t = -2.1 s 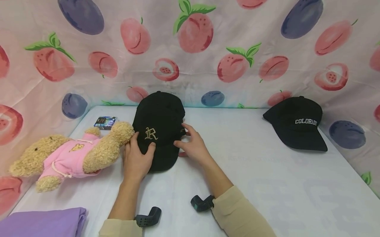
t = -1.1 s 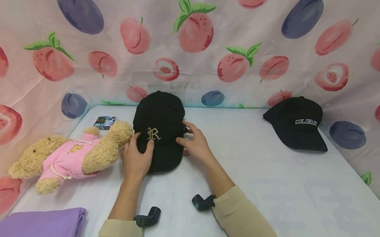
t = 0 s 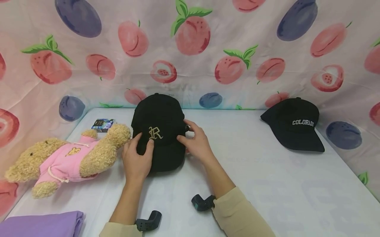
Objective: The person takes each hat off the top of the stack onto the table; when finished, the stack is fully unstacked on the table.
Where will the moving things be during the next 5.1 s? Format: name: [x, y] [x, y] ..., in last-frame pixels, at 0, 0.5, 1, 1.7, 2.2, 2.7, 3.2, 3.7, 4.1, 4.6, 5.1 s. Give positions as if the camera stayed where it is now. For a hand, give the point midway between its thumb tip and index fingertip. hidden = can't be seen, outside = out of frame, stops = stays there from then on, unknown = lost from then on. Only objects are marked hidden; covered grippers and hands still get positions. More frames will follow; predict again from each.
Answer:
black cap with gold R logo: [158, 131] [159, 131] [160, 130] [161, 130] [166, 128] [169, 125] [172, 123] [175, 122] [176, 121] [178, 120] [181, 120]
left hand: [147, 136] [148, 136] [149, 135] [150, 134] [155, 131] [158, 128] [161, 126] [164, 125] [165, 125] [167, 124] [171, 125]
right hand: [182, 128] [184, 125] [185, 124] [187, 122] [192, 119] [196, 117] [199, 115] [202, 113] [203, 112] [206, 111] [209, 110]

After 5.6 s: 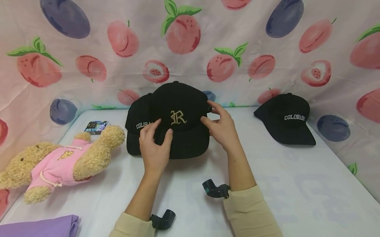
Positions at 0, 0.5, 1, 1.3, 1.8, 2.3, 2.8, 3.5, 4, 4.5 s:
black cap with gold R logo: [178, 119] [181, 118] [185, 117] [186, 117] [188, 115] [191, 115] [192, 115] [197, 114] [199, 112] [203, 110]
left hand: [167, 125] [170, 123] [174, 122] [175, 122] [177, 120] [180, 120] [182, 120] [187, 118] [189, 117] [193, 114]
right hand: [206, 109] [209, 108] [213, 108] [214, 108] [215, 107] [218, 107] [220, 106] [223, 107] [224, 105] [228, 104]

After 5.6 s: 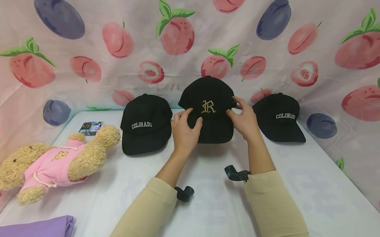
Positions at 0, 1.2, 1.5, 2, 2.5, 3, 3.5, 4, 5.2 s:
black cap with gold R logo: [208, 109] [218, 111] [221, 112] [224, 112] [228, 114] [229, 114] [233, 117] [233, 118] [238, 115]
left hand: [198, 113] [209, 116] [212, 117] [216, 118] [219, 120] [221, 119] [225, 123] [226, 124] [233, 126]
right hand: [232, 103] [241, 105] [244, 106] [247, 107] [250, 109] [251, 110] [253, 111] [254, 112] [258, 112]

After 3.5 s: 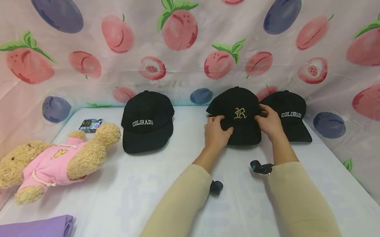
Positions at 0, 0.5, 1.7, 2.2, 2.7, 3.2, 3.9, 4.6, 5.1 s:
left hand: [228, 121] [229, 123] [236, 125] [239, 125] [238, 126] [239, 126] [238, 126] [222, 121] [213, 115]
right hand: [258, 110] [258, 111] [263, 110] [264, 110] [263, 110] [264, 112] [264, 110] [257, 103] [246, 103]

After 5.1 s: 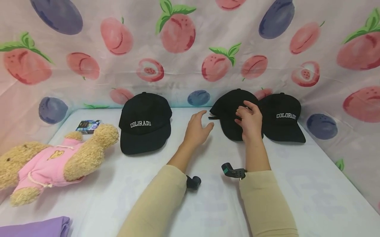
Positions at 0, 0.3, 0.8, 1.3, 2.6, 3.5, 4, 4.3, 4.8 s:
right hand: [242, 105] [237, 105] [231, 104] [221, 104] [203, 105] [188, 110] [182, 111] [180, 111] [177, 113]

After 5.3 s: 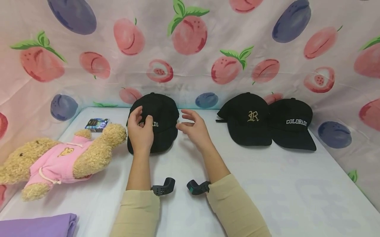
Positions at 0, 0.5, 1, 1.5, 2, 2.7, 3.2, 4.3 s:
left hand: [146, 111] [144, 113] [143, 118] [141, 122] [142, 123] [143, 122] [143, 122] [147, 121]
right hand: [180, 117] [177, 121] [175, 124] [174, 127] [173, 127] [173, 128] [173, 129] [176, 129]

